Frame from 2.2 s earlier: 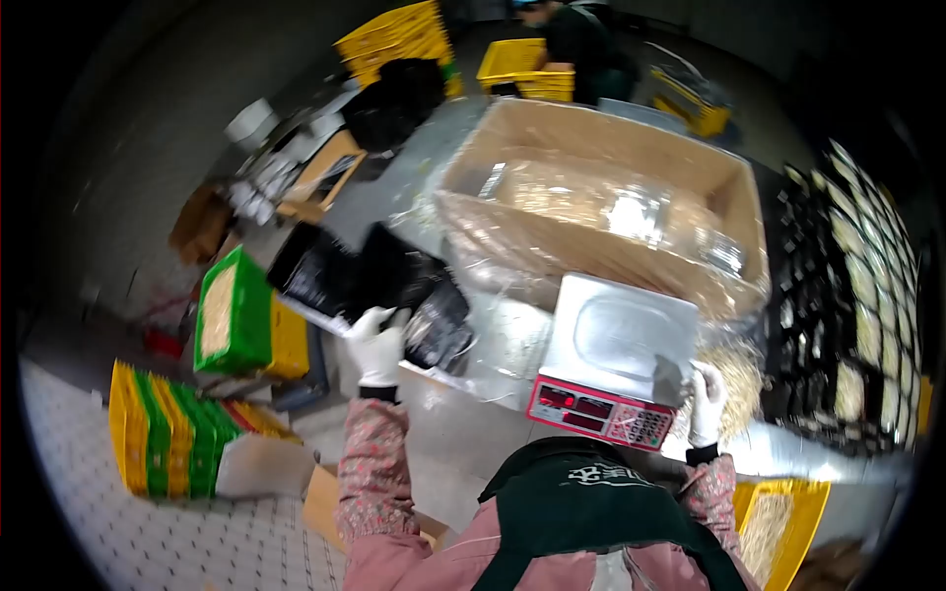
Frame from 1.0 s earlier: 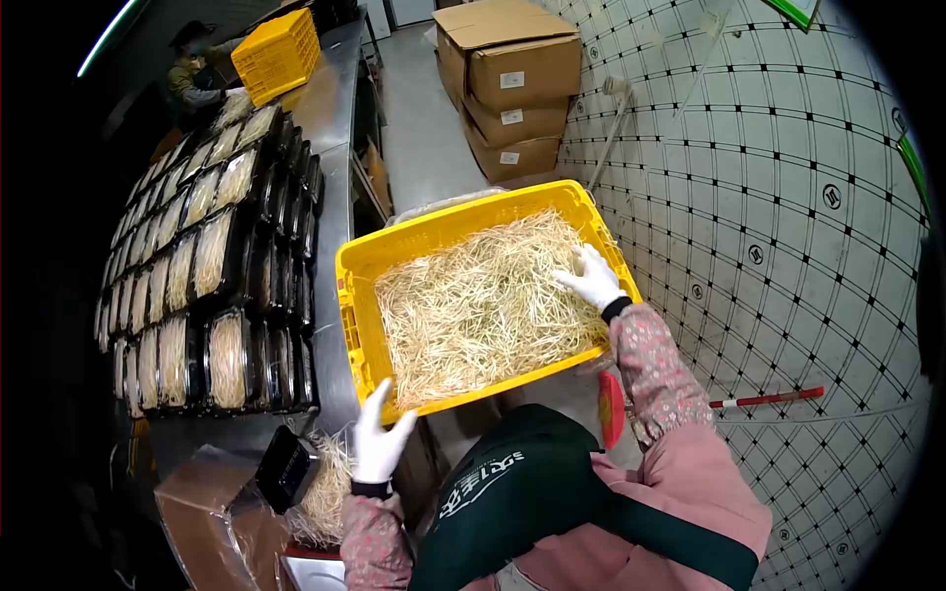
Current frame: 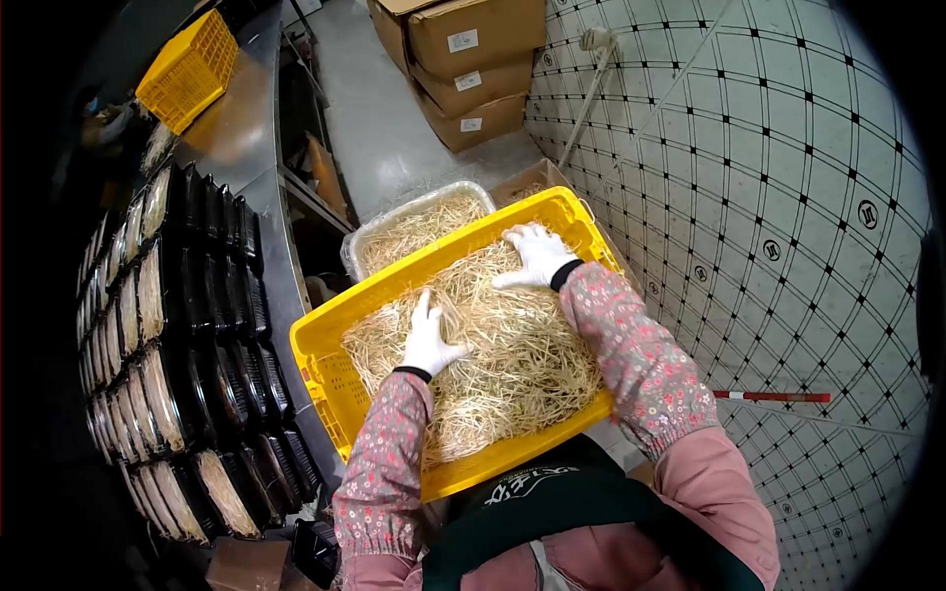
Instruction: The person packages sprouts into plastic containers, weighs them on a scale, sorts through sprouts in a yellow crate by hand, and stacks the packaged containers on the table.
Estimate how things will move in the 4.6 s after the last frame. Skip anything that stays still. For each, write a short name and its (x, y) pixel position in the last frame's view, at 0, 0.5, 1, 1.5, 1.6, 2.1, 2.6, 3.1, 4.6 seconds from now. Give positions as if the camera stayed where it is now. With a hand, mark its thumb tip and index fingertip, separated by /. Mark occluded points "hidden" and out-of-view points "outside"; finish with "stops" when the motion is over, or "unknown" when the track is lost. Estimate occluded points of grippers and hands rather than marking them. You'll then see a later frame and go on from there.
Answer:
left hand: (465, 348)/(444, 304) (469, 393)/(455, 331) (411, 387)/(404, 363) (427, 419)/(405, 395) (417, 422)/(402, 402) (418, 404)/(411, 395) (444, 419)/(384, 405) (417, 429)/(389, 406) (415, 414)/(396, 405)
right hand: (499, 288)/(504, 233) (536, 384)/(512, 330) (516, 344)/(513, 297) (504, 367)/(494, 335) (482, 378)/(473, 338) (426, 453)/(426, 400) (564, 403)/(550, 347) (545, 351)/(536, 323) (427, 406)/(420, 368)

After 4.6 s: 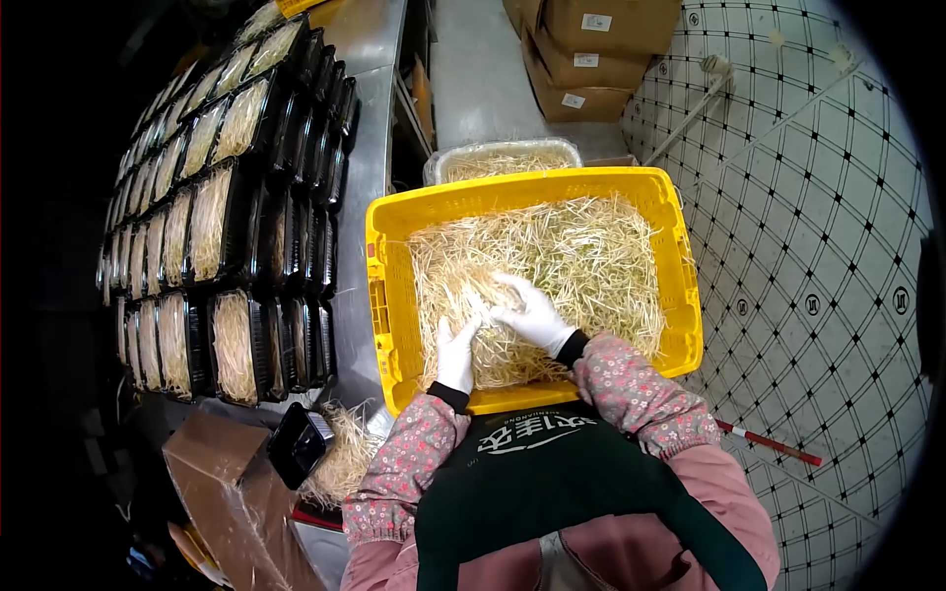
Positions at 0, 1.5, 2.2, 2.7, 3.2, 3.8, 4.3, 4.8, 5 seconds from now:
black plastic tray: (297, 445) (297, 445) (297, 445) (297, 445) (297, 445) (300, 448) (302, 567) (331, 588) (329, 587)
bunch of bean sprouts: (476, 293) (487, 278) (471, 297) (465, 309) (469, 300) (447, 320) (311, 580) (328, 590) outside
left hand: (477, 318)/(452, 310) (453, 329)/(442, 304) (455, 328)/(453, 330) (456, 344)/(464, 338) (272, 470)/(261, 489) (279, 477)/(275, 473) (316, 576)/(291, 574) (337, 588)/(314, 586) (333, 584)/(314, 583)
right hand: (493, 314)/(495, 277) (534, 255)/(538, 242) (466, 284)/(485, 240) (486, 325)/(466, 280) (493, 313)/(476, 272) (466, 343)/(438, 282) (315, 564)/(297, 563) (352, 586)/(330, 583) (345, 578)/(306, 577)

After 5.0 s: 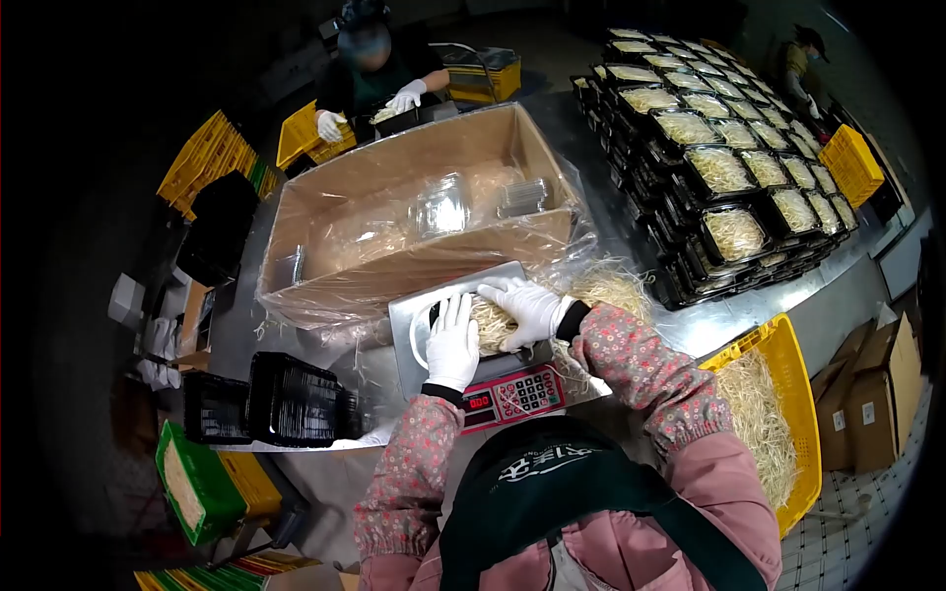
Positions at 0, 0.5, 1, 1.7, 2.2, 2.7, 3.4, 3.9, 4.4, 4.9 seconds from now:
left hand: (475, 326)/(465, 297) (475, 321)/(464, 295) (404, 351)/(379, 321) (478, 382)/(419, 326) (506, 325)/(487, 289) (486, 343)/(456, 296) (474, 348)/(451, 297) (503, 324)/(490, 294) (517, 329)/(482, 283) (381, 330)/(379, 317)
right hand: (506, 345)/(483, 288) (547, 290)/(546, 288) (630, 280)/(630, 277) (517, 318)/(495, 282) (527, 305)/(531, 301) (595, 264)/(595, 260) (576, 282)/(579, 280) (473, 320)/(490, 288) (500, 191)/(505, 188) (514, 167)/(515, 163)

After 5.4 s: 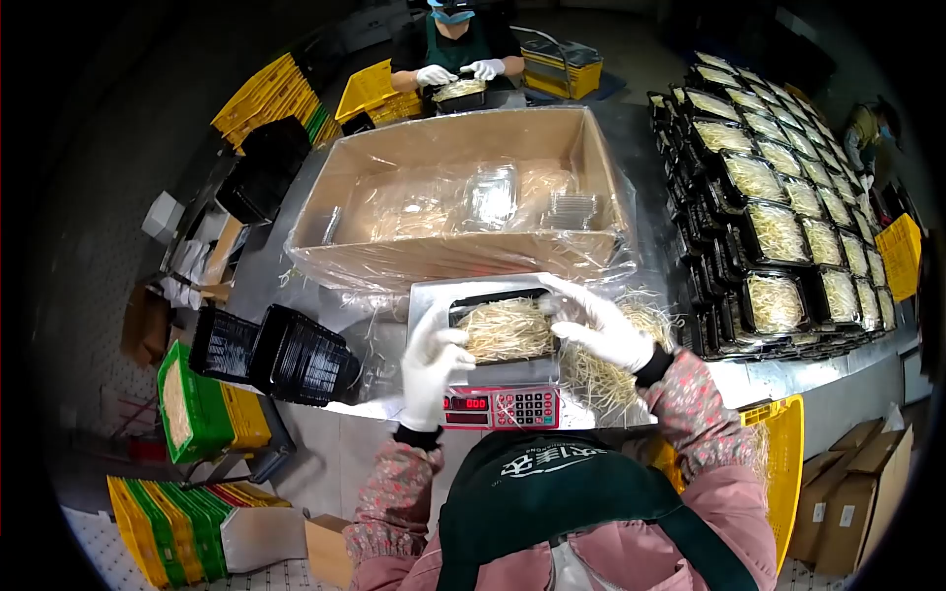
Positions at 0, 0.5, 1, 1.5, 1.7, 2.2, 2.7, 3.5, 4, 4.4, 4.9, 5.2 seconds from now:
black plastic tray: (503, 329) (503, 328) (504, 331) (504, 324) (504, 330) (519, 342) (778, 295) (770, 295) (764, 299) (783, 305) (843, 307) (865, 308)
bunch of bean sprouts: (503, 329) (503, 329) (504, 332) (504, 324) (496, 332) (519, 342) (780, 293) (772, 292) (766, 295) (785, 303) (844, 306) (866, 307)
clear plastic lid: (506, 313) (504, 323) (505, 327) (505, 321) (501, 326) (517, 340) (779, 292) (773, 293) (766, 297) (785, 304) (845, 307) (867, 308)
block of stacked sprout containers: (746, 298) (746, 298) (746, 298) (746, 298) (746, 298) (746, 298) (746, 298) (746, 298) (757, 276) (768, 281) (826, 288) (847, 291)
left hand: (456, 346)/(439, 307) (455, 306)/(456, 299) (454, 333)/(451, 327) (458, 350)/(457, 355) (492, 355)/(512, 366) (492, 353)/(496, 370) (526, 312)/(536, 316) (692, 259)/(676, 267) (715, 250)/(722, 270) (726, 257)/(729, 276) (797, 263)/(785, 279) (827, 268)/(811, 278)
right hand: (557, 336)/(542, 290) (531, 291)/(531, 288) (547, 311)/(563, 314) (547, 340)/(562, 346) (483, 302)/(496, 274) (540, 317)/(540, 310) (805, 314)/(813, 320) (691, 335)/(688, 334) (704, 334)/(701, 326) (728, 338)/(726, 332) (795, 339)/(791, 334) (823, 338)/(813, 333)

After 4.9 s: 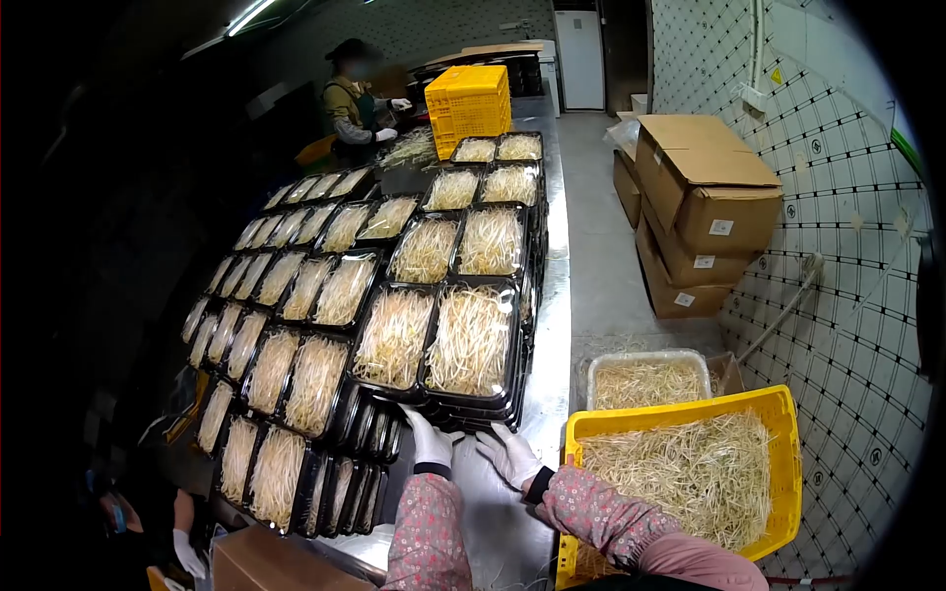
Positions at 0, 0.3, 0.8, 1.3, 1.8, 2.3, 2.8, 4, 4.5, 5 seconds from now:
black plastic tray: (470, 343) (485, 280) (495, 233) stops
bunch of bean sprouts: (469, 338) (484, 276) (495, 230) stops
clear plastic lid: (470, 338) (486, 275) (495, 229) stops
block of stacked sprout containers: (439, 359) (455, 303) (472, 259) (476, 272) stops
stack of packed sprout containers: (306, 482) (306, 482) (306, 482) (306, 482) (306, 482) (309, 485) (317, 475) (375, 292) (388, 287) (386, 283)
left hand: (395, 404)/(420, 397) (415, 340)/(430, 343) (433, 294)/(443, 309) (392, 530)/(406, 526) (270, 533)/(279, 522) (280, 506)/(291, 491) (301, 509)/(310, 494) (336, 322)/(342, 331) (347, 335)/(358, 339) (351, 329)/(361, 331)
right hand: (494, 425)/(486, 419) (506, 363)/(498, 364) (516, 312)/(507, 323) (496, 425)/(498, 412) (386, 558)/(413, 530) (352, 537)/(362, 514) (352, 530)/(367, 500) (415, 356)/(428, 339) (423, 339)/(436, 333) (423, 333)/(430, 329)

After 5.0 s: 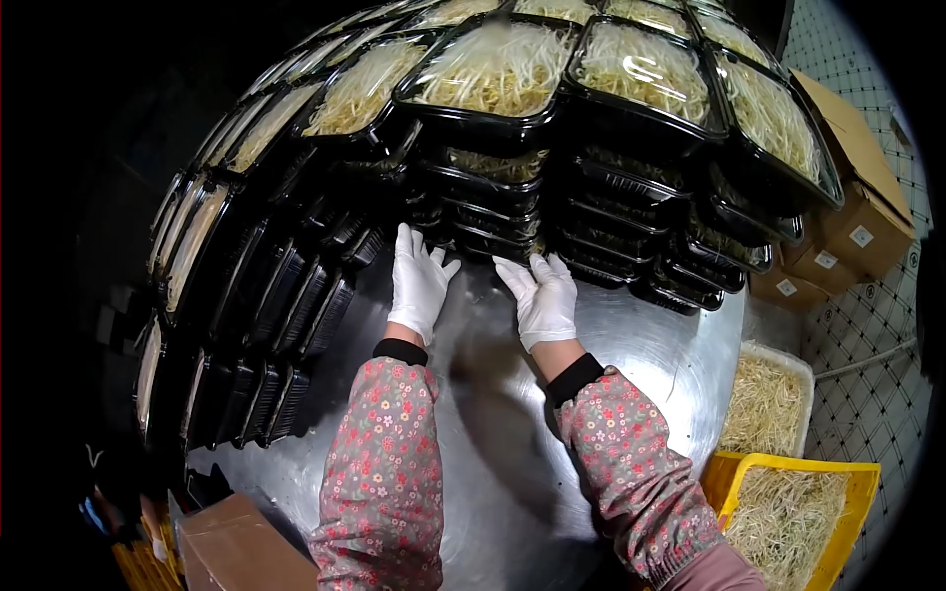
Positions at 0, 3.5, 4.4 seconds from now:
right hand: (535, 254)/(541, 247) outside outside

